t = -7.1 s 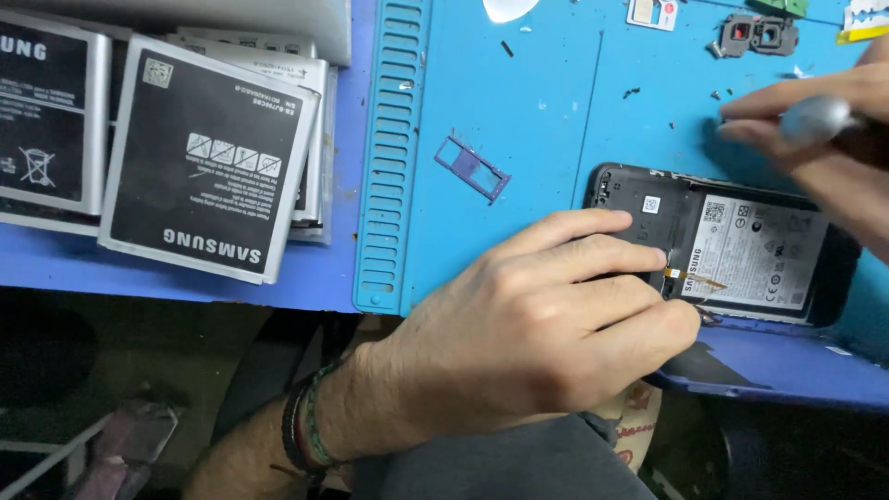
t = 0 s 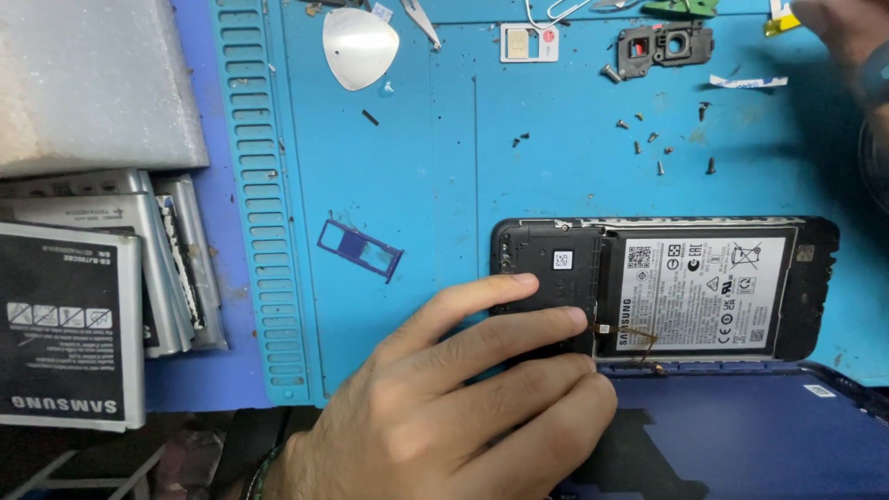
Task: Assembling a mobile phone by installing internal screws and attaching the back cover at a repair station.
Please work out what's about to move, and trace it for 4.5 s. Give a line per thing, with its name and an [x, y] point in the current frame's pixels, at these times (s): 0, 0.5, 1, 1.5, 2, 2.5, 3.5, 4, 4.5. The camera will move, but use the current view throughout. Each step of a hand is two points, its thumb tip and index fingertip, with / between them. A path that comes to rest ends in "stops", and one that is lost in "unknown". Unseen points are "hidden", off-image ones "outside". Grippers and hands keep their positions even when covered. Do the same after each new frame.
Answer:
precision screwdriver with silver cap: hidden hidden [864, 137] [814, 146] [755, 157] [714, 200] [625, 294] [620, 286] [632, 313]
left hand: [608, 478]/[616, 400] [611, 484]/[614, 409] outside/[615, 409] [586, 489]/[590, 419] [569, 496]/[595, 424] [548, 425]/[563, 423] [470, 447]/[475, 472] [468, 445]/[479, 469] [469, 436]/[472, 469]

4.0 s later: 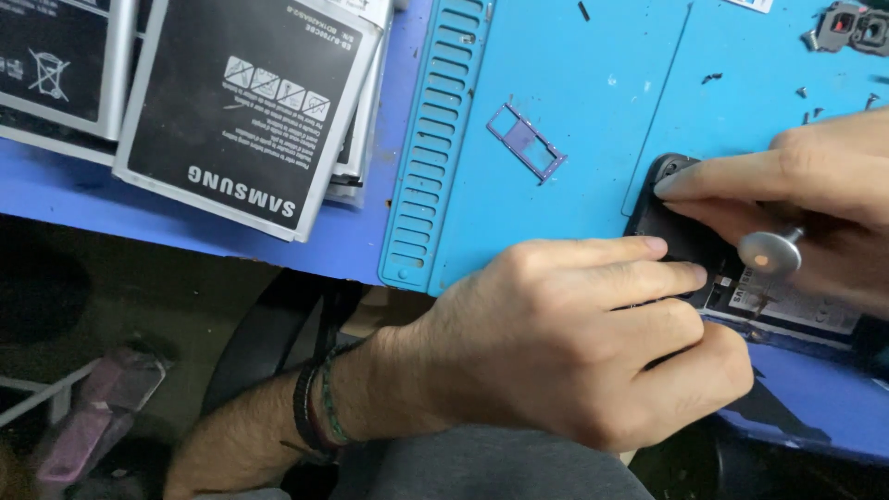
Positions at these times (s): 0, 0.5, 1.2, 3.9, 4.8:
precision screwdriver with silver cap: [781, 246] [784, 273] [788, 312] [789, 184] [815, 181]
left hand: [726, 320]/[675, 363] [723, 314]/[668, 362] [694, 296]/[658, 370] [698, 302]/[678, 358] [712, 305]/[680, 356]

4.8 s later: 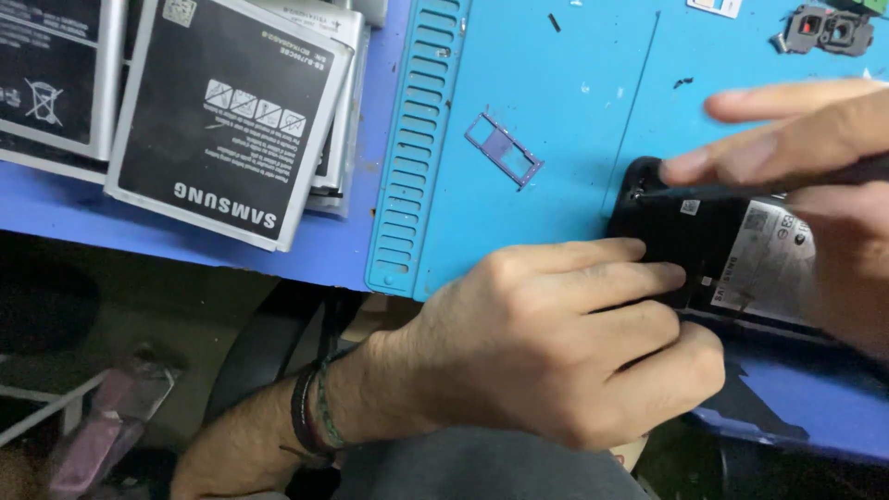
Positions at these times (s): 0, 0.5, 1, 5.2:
precision screwdriver with silver cap: [792, 181] [788, 184] [790, 208] hidden
left hand: [682, 304]/[657, 355] [689, 303]/[650, 358] [682, 306]/[643, 365] [709, 354]/[808, 185]
right hand: [794, 255]/[761, 228] [805, 173]/[744, 136] [763, 250]/[724, 218] [728, 399]/outside

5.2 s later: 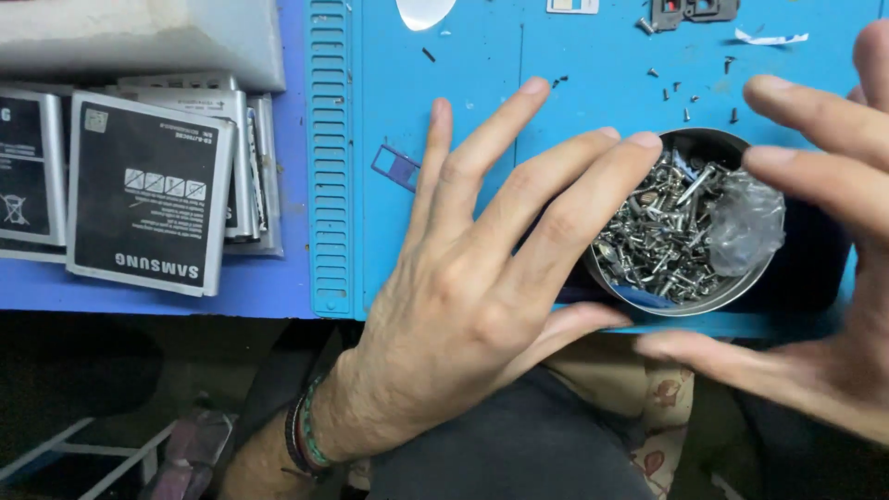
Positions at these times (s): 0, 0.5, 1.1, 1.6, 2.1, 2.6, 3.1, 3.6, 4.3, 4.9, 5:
round metal tin of screws: [683, 222] [683, 221] [697, 200] [695, 197] [699, 198] stops
small clear plastic bag: [746, 222] [746, 222] [794, 174] [772, 185] stops
left hand: [640, 329]/[642, 153] [661, 315]/[647, 161] [651, 299]/[642, 162] [651, 297]/[642, 159] [656, 291]/[643, 159] [648, 298]/[640, 162] [649, 294]/[640, 160] [648, 291]/[641, 165] [645, 283]/[639, 164] stops

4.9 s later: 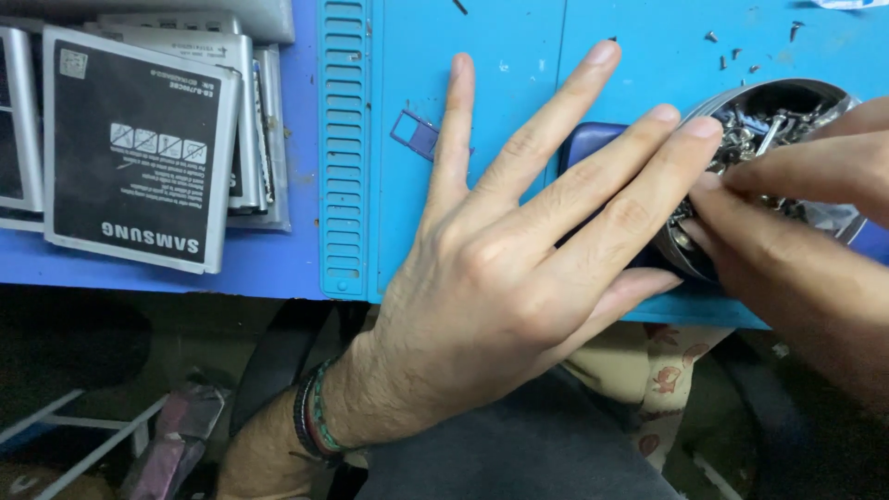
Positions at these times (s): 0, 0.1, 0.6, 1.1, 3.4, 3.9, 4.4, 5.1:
round metal tin of screws: [764, 183] [762, 183] [757, 188] [737, 200] hidden hidden hidden hidden
left hand: [679, 272]/[704, 140] [677, 272]/[705, 139] [672, 270]/[702, 139] [628, 272]/[582, 136] [501, 265]/[472, 253] [513, 247]/[530, 255] [459, 258]/[449, 305] [441, 265]/[397, 272]
right hand: [714, 243]/[688, 165] [700, 245]/[710, 158] [714, 231]/[704, 197] [823, 17]/[799, 25] unknown

